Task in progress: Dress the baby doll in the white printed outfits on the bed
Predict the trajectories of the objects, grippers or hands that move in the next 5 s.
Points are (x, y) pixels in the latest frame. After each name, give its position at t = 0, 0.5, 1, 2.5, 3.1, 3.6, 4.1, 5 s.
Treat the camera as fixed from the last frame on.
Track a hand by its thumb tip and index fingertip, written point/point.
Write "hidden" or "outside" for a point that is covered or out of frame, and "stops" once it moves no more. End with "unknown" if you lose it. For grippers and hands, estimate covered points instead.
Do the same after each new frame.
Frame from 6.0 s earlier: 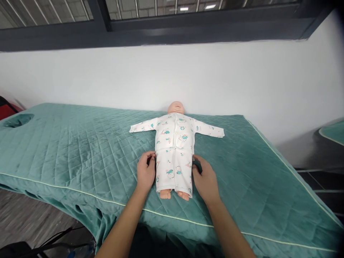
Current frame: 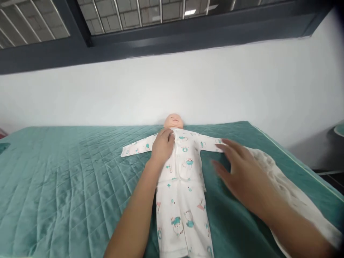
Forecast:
right hand: (214, 159)/(212, 149) (180, 136)/(176, 132) (178, 138)/(174, 132) (179, 135)/(175, 132) (178, 136)/(174, 133) (179, 136)/(177, 129) (178, 136)/(174, 128) (179, 136)/(177, 128)

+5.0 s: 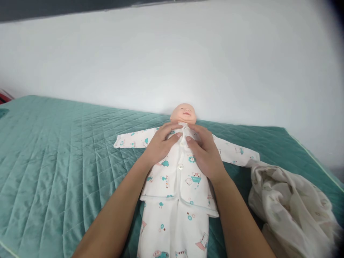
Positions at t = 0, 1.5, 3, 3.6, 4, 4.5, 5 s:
left hand: (180, 133)/(185, 127) (180, 144)/(183, 145) (186, 151)/(191, 156) (180, 170)/(178, 171) (179, 169)/(178, 171) (178, 168)/(176, 170) (177, 167)/(176, 169)
right hand: (188, 137)/(187, 126) (190, 155)/(186, 147) (196, 150)/(198, 148) (185, 164)/(183, 167) (183, 167)/(182, 168) stops

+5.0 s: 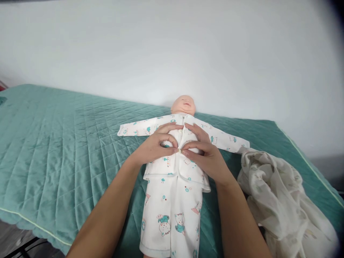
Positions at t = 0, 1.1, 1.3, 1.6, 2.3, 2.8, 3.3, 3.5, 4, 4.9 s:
white printed baby shirt: (180, 148) (175, 149) (176, 145) (176, 145) (158, 141) (150, 137) (151, 152) (151, 152) (150, 142) (151, 145)
left hand: (178, 150)/(177, 152) (177, 140)/(172, 136) (184, 151)/(177, 141) (182, 147)/(180, 141) (157, 124)/(157, 124) (146, 125)/(144, 128) (159, 127)/(166, 120) (155, 126)/(160, 117) (143, 125)/(150, 119) (145, 125)/(150, 119)
right hand: (183, 151)/(182, 152) (197, 134)/(200, 131) (197, 135)/(198, 130) (199, 135)/(199, 132) (205, 132)/(206, 129) (214, 135)/(216, 138) (205, 128)/(203, 121) (207, 124)/(203, 122) (217, 125)/(213, 125) (209, 127)/(209, 121)

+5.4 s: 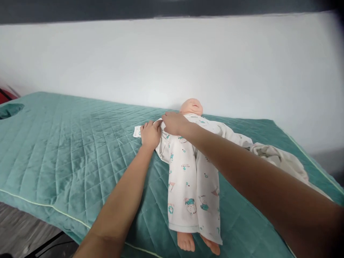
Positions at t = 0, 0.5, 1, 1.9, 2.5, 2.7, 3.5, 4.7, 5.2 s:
baby doll: (193, 156) (197, 155) (207, 158) (194, 158) (194, 158) (194, 158) (186, 155) (183, 154) (182, 156)
white printed baby shirt: (164, 145) (165, 144) (171, 146) (167, 147) (230, 147) (231, 151) (230, 152) (229, 145) (228, 146)
left hand: (159, 126)/(161, 121) (157, 125)/(162, 118) (153, 128)/(157, 124) (154, 128)/(157, 120) (209, 124)/(213, 122) (222, 134)/(217, 130) (218, 133)/(217, 131) (204, 120)/(208, 116) (211, 125)/(212, 123)
right hand: (166, 128)/(164, 122) (167, 127)/(166, 123) (180, 119)/(177, 116) (215, 128)/(212, 123) (226, 130)/(224, 127) (226, 131)/(223, 128) (229, 130)/(227, 131) (236, 128)/(235, 127) (241, 127)/(242, 127)

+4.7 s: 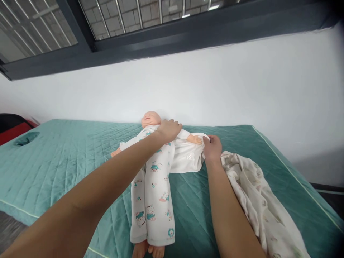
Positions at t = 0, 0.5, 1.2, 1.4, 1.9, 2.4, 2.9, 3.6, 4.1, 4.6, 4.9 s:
white printed baby pants: (153, 185) (153, 185) (152, 183) (150, 181) (147, 190) (149, 196) (151, 199) (153, 205) (153, 207) (152, 207) (152, 198)
left hand: (172, 132)/(177, 129) (181, 137)/(184, 134) (149, 134)/(151, 131) (150, 136)/(151, 132) (153, 142)/(149, 147) (151, 142)/(148, 151) (145, 145)/(145, 154) (139, 165)/(138, 173) (137, 165)/(138, 172) (136, 166)/(139, 165) (140, 159)/(141, 158)
right hand: (204, 137)/(205, 136) (207, 136)/(208, 135) (190, 138)/(190, 135) (185, 139)/(185, 136) (154, 151)/(158, 140) (156, 158)/(164, 155) (159, 163)/(166, 162) (169, 170)/(169, 171) (168, 183)/(170, 185) (161, 188)/(171, 174) (161, 175)/(174, 165)

